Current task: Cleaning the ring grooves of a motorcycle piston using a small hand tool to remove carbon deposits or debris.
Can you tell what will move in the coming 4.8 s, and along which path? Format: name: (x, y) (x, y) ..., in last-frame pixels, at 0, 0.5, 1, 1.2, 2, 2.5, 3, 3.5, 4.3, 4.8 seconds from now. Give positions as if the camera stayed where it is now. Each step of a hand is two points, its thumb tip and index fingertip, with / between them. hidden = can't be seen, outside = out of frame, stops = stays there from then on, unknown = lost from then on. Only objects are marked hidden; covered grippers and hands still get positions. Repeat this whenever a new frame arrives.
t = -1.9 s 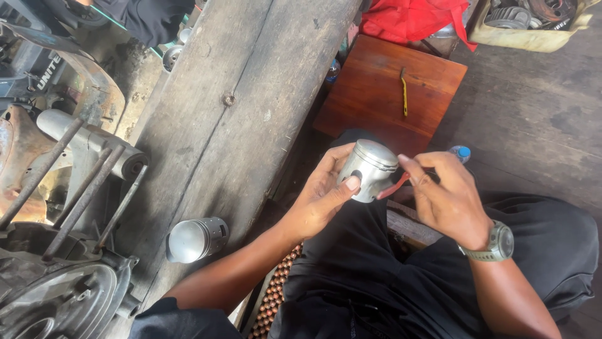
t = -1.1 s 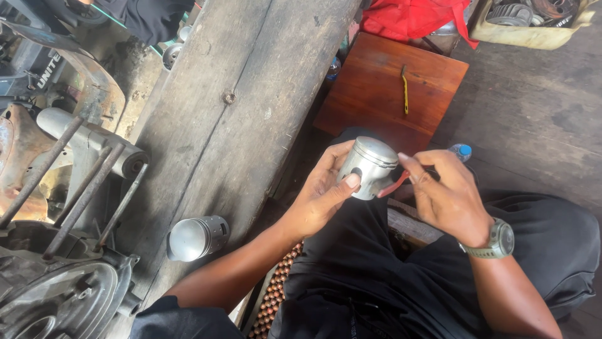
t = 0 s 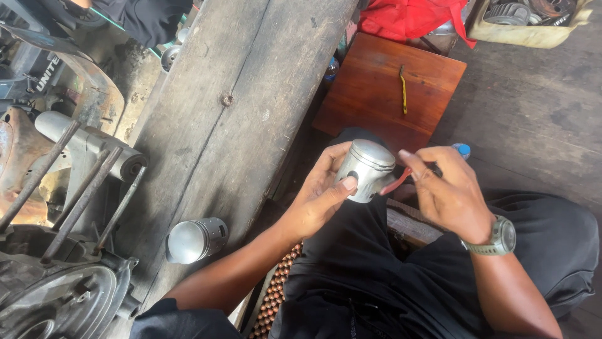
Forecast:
silver metal piston: (366, 169) (365, 168) (363, 170) (364, 170) (373, 190) (394, 253) outside outside outside outside
red toothbrush: (406, 173) (406, 173) (402, 176) (406, 173) (424, 182) (450, 252) outside outside outside outside
left hand: (353, 182)/(360, 143) (351, 183)/(358, 146) (351, 180)/(358, 144) (351, 180)/(359, 148) (359, 204)/(370, 162) (374, 268)/(391, 221) outside/(392, 311) outside/(375, 319) outside/(384, 310) outside/(387, 318)
right hand: (417, 167)/(406, 156) (418, 167)/(405, 156) (415, 169)/(402, 158) (423, 170)/(405, 155) (442, 183)/(421, 162) (484, 257)/(452, 236) outside outside outside outside/(446, 338)

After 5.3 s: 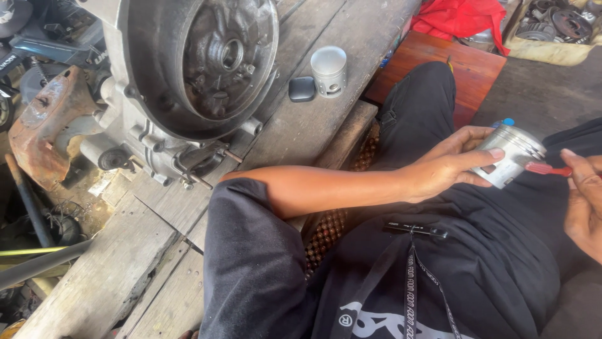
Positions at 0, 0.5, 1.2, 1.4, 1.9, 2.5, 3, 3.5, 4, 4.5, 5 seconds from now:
silver metal piston: (508, 156) (509, 135) (554, 53) (552, 47) (525, 29) (561, 94) (530, 143) (535, 155) (558, 162) (525, 159) (549, 168)
red toothbrush: (564, 172) (562, 153) (598, 71) (601, 67) (574, 47) outside (579, 165) (581, 177) outside (569, 175) (597, 184)
left hand: (497, 154)/(502, 138) (496, 138)/(505, 115) (546, 50)/(543, 43) (545, 44)/(541, 39) (517, 26)/(517, 17) (557, 87)/(558, 79) (523, 142)/(522, 125) (529, 152)/(533, 137) (552, 159)/(551, 142) (510, 160)/(518, 138) (542, 165)/(546, 146)
right hand: (576, 176)/(568, 150) (579, 160)/(565, 133) outside/(595, 53) outside/(599, 48) (591, 55)/(575, 28) outside (601, 178)/(583, 148) (597, 190)/(582, 162) outside (584, 183)/(566, 160) outside/(596, 163)

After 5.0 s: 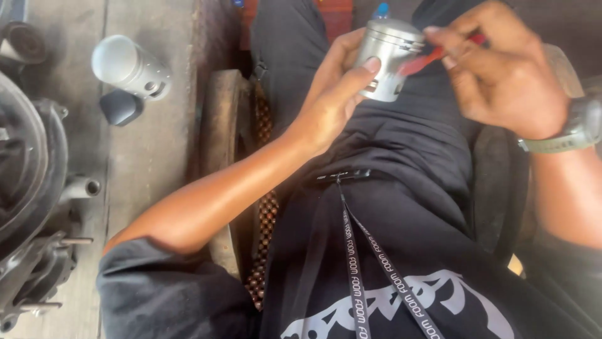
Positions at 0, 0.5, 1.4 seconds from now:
silver metal piston: (388, 60) (381, 56) (372, 63)
red toothbrush: (438, 54) (423, 64) (432, 49)
left hand: (374, 65)/(380, 33) (366, 62)/(378, 32) (357, 62)/(373, 47)
right hand: (458, 52)/(429, 30) (454, 57)/(416, 46) (458, 44)/(426, 26)

